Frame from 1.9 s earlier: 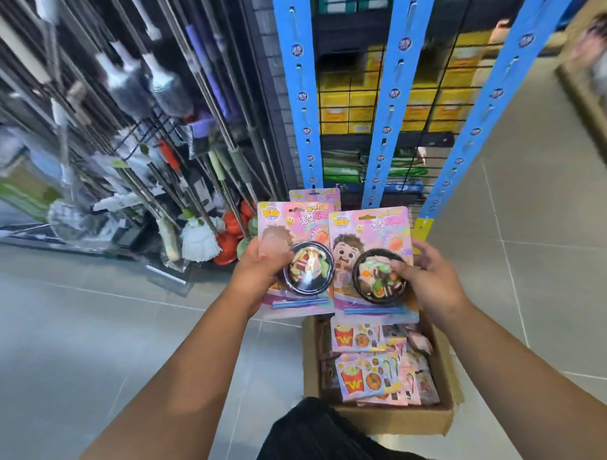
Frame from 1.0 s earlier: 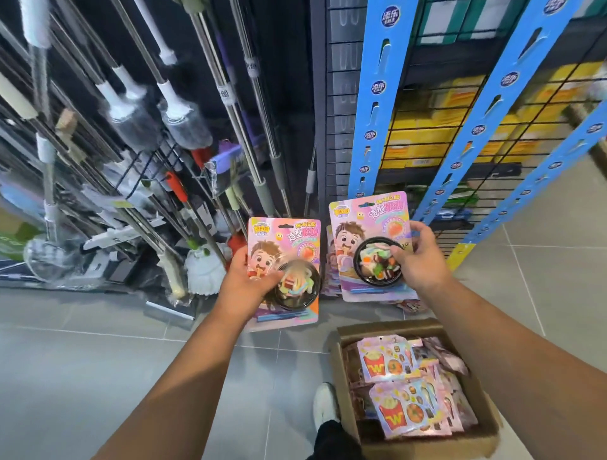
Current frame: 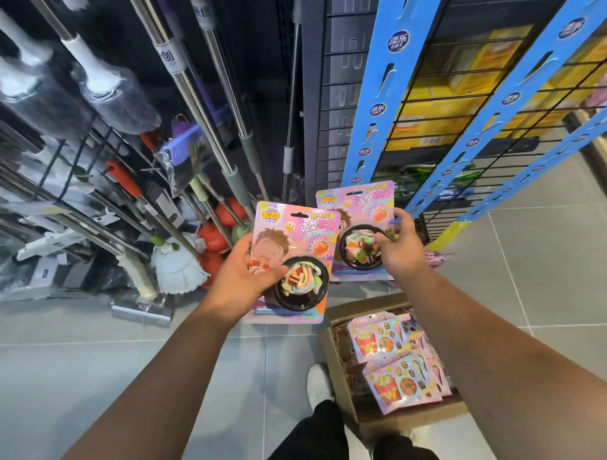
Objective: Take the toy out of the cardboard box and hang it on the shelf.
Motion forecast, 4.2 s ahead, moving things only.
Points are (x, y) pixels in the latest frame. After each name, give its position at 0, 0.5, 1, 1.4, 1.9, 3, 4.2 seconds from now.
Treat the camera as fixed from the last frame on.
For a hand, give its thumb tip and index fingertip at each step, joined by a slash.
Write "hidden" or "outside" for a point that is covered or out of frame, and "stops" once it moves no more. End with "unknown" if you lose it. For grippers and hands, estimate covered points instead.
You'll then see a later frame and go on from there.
ramen gummy blister card with dark toppings: (358, 232) (356, 235) (378, 228) hidden hidden hidden hidden
ramen gummy blister card with pastel noodles: (292, 264) (299, 265) (332, 250) (361, 229) (364, 222) (349, 234) (349, 234)
left hand: (286, 271)/(274, 240) (294, 272)/(283, 243) (326, 261)/(315, 226) (353, 240)/(329, 188) (357, 229)/(327, 185) (341, 243)/(316, 187) (425, 413)/(395, 371)
right hand: (380, 235)/(388, 211) (378, 244)/(383, 217) (380, 228)/(386, 215) (383, 223)/(401, 194) (380, 217)/(391, 185) (386, 243)/(410, 193) (464, 405)/(462, 362)

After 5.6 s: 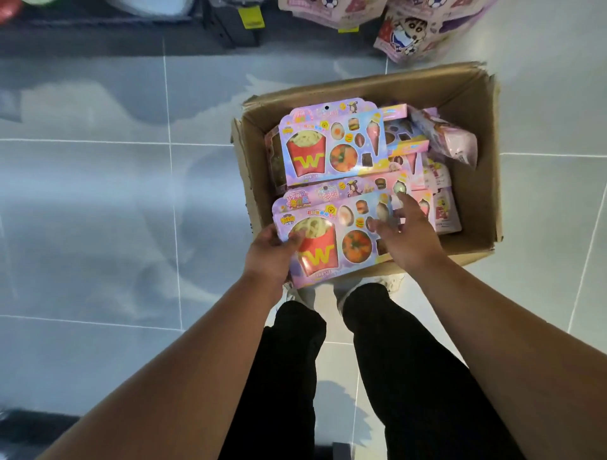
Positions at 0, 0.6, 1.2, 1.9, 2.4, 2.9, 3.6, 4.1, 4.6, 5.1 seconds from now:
purple fast-food candy box: (337, 232) (272, 176) (266, 167) (275, 90) (351, 19) (361, 5) outside outside outside outside
purple fast-food candy box: (332, 144) (342, 138) (353, 133) outside hidden hidden outside outside outside outside
left hand: (303, 224)/(299, 224) (234, 167)/(238, 162) (216, 148)/(224, 143) outside outside outside outside outside outside outside
right hand: (370, 215)/(395, 191) (348, 146)/(379, 120) (373, 127)/(388, 118) outside unknown

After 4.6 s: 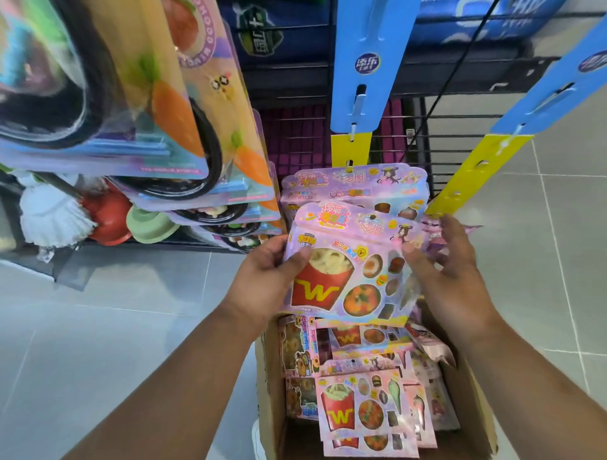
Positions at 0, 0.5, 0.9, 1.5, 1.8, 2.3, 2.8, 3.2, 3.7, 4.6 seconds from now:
purple fast-food candy box: (353, 263) (387, 214) (375, 209) (379, 172) (370, 180) (353, 172) (339, 173) stops
pink fast-food candy box with green cone: (364, 396) (364, 396) (364, 396) (364, 396) (364, 396) (364, 396) (364, 396) (364, 396) (364, 396) (336, 426)
pink fast-food candy box with white cone: (368, 443) (368, 443) (368, 443) (368, 443) (368, 443) (368, 443) (368, 443) (368, 443) (368, 443) (395, 416)
left hand: (306, 251)/(316, 245) (307, 217)/(324, 211) (319, 210)/(315, 213) (318, 195)/(317, 194) (310, 199)/(311, 199) (310, 205)/(291, 199) (328, 239)/(277, 204) (341, 355)/(312, 306) (338, 418)/(320, 376) (319, 430)/(302, 417)
right hand: (406, 244)/(432, 212) (447, 205)/(495, 151) (433, 202)/(468, 150) (444, 162)/(492, 99) (433, 168)/(468, 117) (410, 178)/(448, 136) (391, 229)/(461, 160) (391, 348)/(421, 303) (388, 411)/(400, 375) (391, 424)/(406, 398)

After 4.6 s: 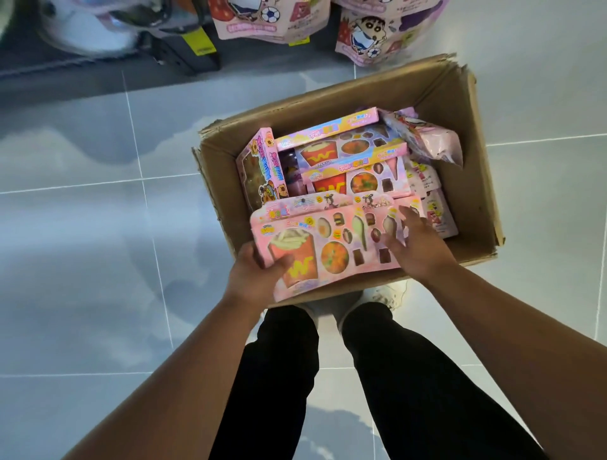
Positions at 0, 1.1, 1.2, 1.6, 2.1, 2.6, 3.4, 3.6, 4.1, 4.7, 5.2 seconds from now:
pink fast-food candy box with green cone: (313, 249) (265, 206) (255, 193) (122, 38) hidden hidden hidden hidden hidden hidden hidden
pink fast-food candy box with white cone: (384, 230) (394, 166) (417, 99) hidden hidden hidden hidden hidden hidden hidden hidden
left hand: (290, 254)/(270, 247) (213, 202)/(212, 164) (200, 179)/(204, 125) unknown
right hand: (379, 237)/(398, 209) (425, 173)/(441, 146) (456, 125)/(475, 97) unknown

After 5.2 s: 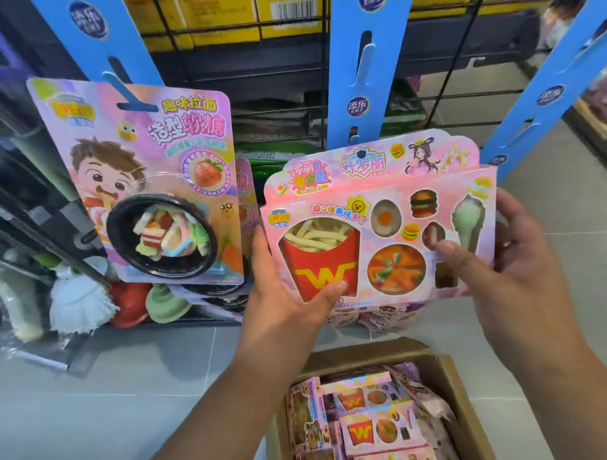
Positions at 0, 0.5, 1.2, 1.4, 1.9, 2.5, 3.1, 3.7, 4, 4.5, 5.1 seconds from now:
pink fast-food candy box with green cone: (379, 228) (373, 202) (358, 220) (358, 215) (344, 206) stops
pink fast-food candy box with pink cone: (381, 430) (381, 430) (381, 430) (381, 430) (381, 430) (381, 430) (381, 430) (381, 430) (381, 430) (378, 426) outside
left hand: (345, 282)/(270, 216) (339, 261)/(255, 197) (331, 272)/(263, 209) (331, 296)/(260, 230) (359, 435)/(313, 351) outside/(346, 432) outside outside outside outside outside
right hand: (443, 244)/(471, 183) (441, 214)/(463, 156) (410, 238)/(433, 200) (403, 263)/(426, 214) (408, 445)/(416, 351) outside/(420, 431) outside outside outside/(414, 441) (400, 437)/(419, 423) outside

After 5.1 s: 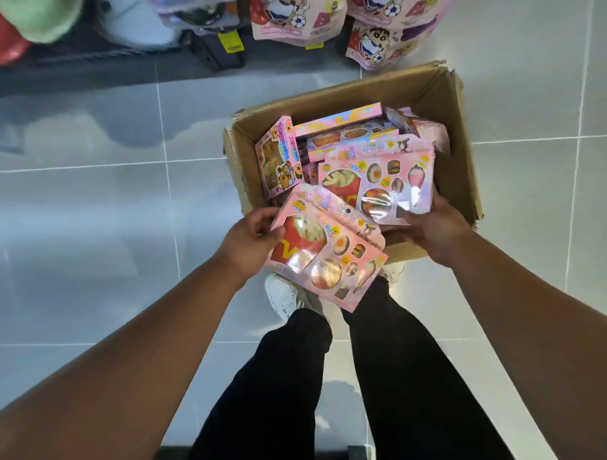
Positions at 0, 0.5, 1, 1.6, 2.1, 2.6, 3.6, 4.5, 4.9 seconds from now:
pink fast-food candy box with pink cone: (377, 183) outside hidden hidden hidden hidden hidden hidden hidden
left hand: (284, 224)/(286, 212) (169, 128)/(193, 66) unknown
right hand: (397, 209)/(407, 196) (585, 182)/(572, 84) unknown

